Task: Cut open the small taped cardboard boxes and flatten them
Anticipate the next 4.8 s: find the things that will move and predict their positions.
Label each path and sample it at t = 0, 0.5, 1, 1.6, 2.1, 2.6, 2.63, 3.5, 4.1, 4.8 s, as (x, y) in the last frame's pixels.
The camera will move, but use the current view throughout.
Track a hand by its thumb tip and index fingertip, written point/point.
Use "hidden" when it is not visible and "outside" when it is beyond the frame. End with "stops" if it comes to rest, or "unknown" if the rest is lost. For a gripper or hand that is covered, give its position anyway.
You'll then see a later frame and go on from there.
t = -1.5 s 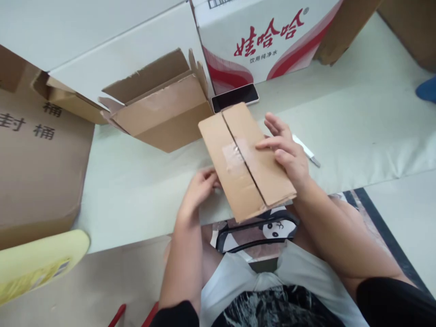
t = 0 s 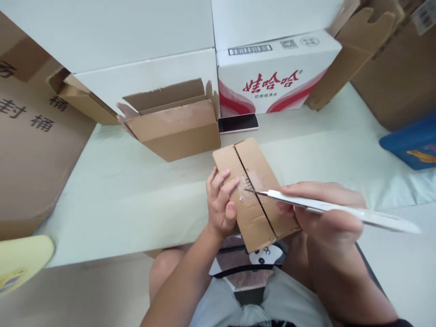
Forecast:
white utility knife: (334, 210) (317, 210) (299, 207) (344, 213) (344, 214) (338, 213) stops
right hand: (348, 225)/(275, 202) (265, 187)/(263, 189) (257, 185)/(254, 185) (279, 194)/(284, 207) (276, 192)/(278, 205) (275, 192)/(277, 206) (275, 193)/(278, 206) (277, 193)/(280, 206) (279, 194)/(280, 205) (280, 196)/(281, 207)

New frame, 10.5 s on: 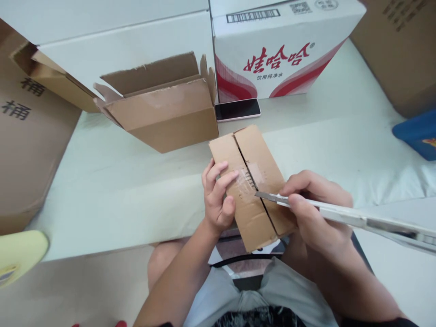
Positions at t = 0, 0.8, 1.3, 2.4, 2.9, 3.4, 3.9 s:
small taped brown cardboard box: (253, 187) (254, 187) (253, 186) (252, 184) (252, 181) (251, 172) (246, 181)
white utility knife: (346, 216) (352, 217) (351, 217) (361, 214) (388, 201) (345, 193) (341, 200)
left hand: (231, 198)/(239, 175) (230, 198)/(237, 174) (229, 198)/(237, 175) (225, 198)/(235, 174) (219, 193)/(230, 170) (212, 168)/(197, 140) (210, 156)/(200, 136)
right hand: (282, 193)/(282, 207) (284, 193)/(285, 207) (282, 193)/(284, 207) (283, 186)/(273, 185) (350, 169)/(320, 180) (314, 160)/(300, 159) (309, 169)/(293, 168)

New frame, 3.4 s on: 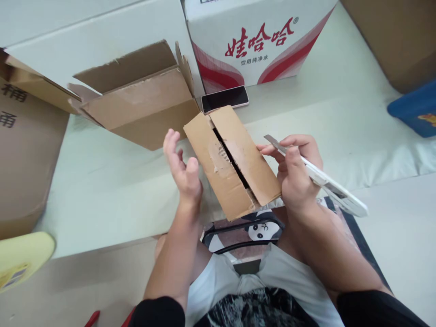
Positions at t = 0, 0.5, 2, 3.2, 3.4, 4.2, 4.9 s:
small taped brown cardboard box: (232, 163) (228, 172) (230, 168) (208, 150) (223, 160) (227, 159) (228, 158)
white utility knife: (320, 178) (314, 185) (319, 202) (272, 152) hidden hidden hidden
left hand: (195, 162)/(179, 135) (192, 150)/(184, 131) (163, 152)/(176, 153) (133, 164)/(149, 170) (156, 169)/(170, 170) (177, 172)/(196, 157) (185, 175)/(160, 140)
right hand: (290, 147)/(280, 147) (283, 157)/(272, 156) (293, 177)/(287, 175) (279, 149)/(276, 134) (283, 144)/(271, 146) (293, 163)/(253, 170) (314, 149)/(284, 160)

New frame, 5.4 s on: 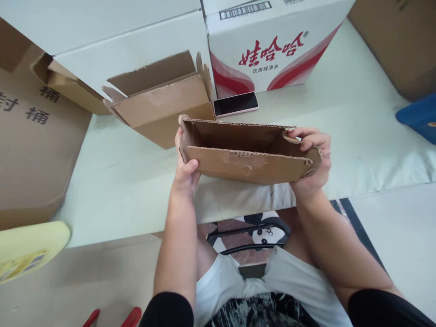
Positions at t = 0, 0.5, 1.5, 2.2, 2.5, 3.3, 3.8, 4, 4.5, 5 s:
left hand: (196, 164)/(184, 126) (203, 173)/(188, 129) (202, 170)/(190, 136) (203, 170)/(192, 134) (203, 170)/(192, 134) (204, 170)/(192, 134) (204, 171)/(194, 140) stops
right hand: (328, 149)/(299, 153) (320, 146)/(294, 144) (305, 152)/(285, 148) (306, 153)/(286, 148) (305, 154)/(285, 148) (305, 154)/(284, 149) stops

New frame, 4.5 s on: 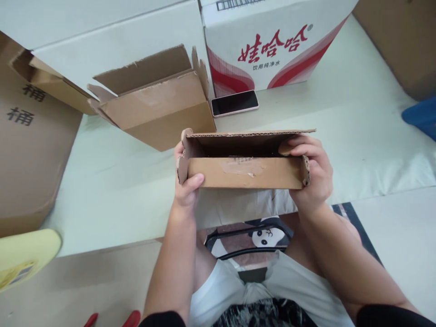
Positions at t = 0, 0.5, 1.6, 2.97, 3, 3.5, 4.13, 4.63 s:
small taped brown cardboard box: (245, 162) (245, 162) (253, 158) (259, 179) (259, 180) (263, 189) (262, 173) (262, 172)
left hand: (203, 179)/(190, 143) (202, 178)/(190, 142) (194, 177)/(188, 146) (198, 176)/(192, 145) (198, 176)/(192, 144) (201, 175)/(197, 142) (193, 171)/(187, 143) (190, 170)/(193, 145)
right hand: (311, 161)/(286, 157) (310, 163)/(286, 157) (342, 155)/(330, 148) (316, 154)/(310, 161) (315, 157)/(311, 162) (307, 222)/(286, 181) (337, 153)/(342, 155) (341, 162)/(323, 153)

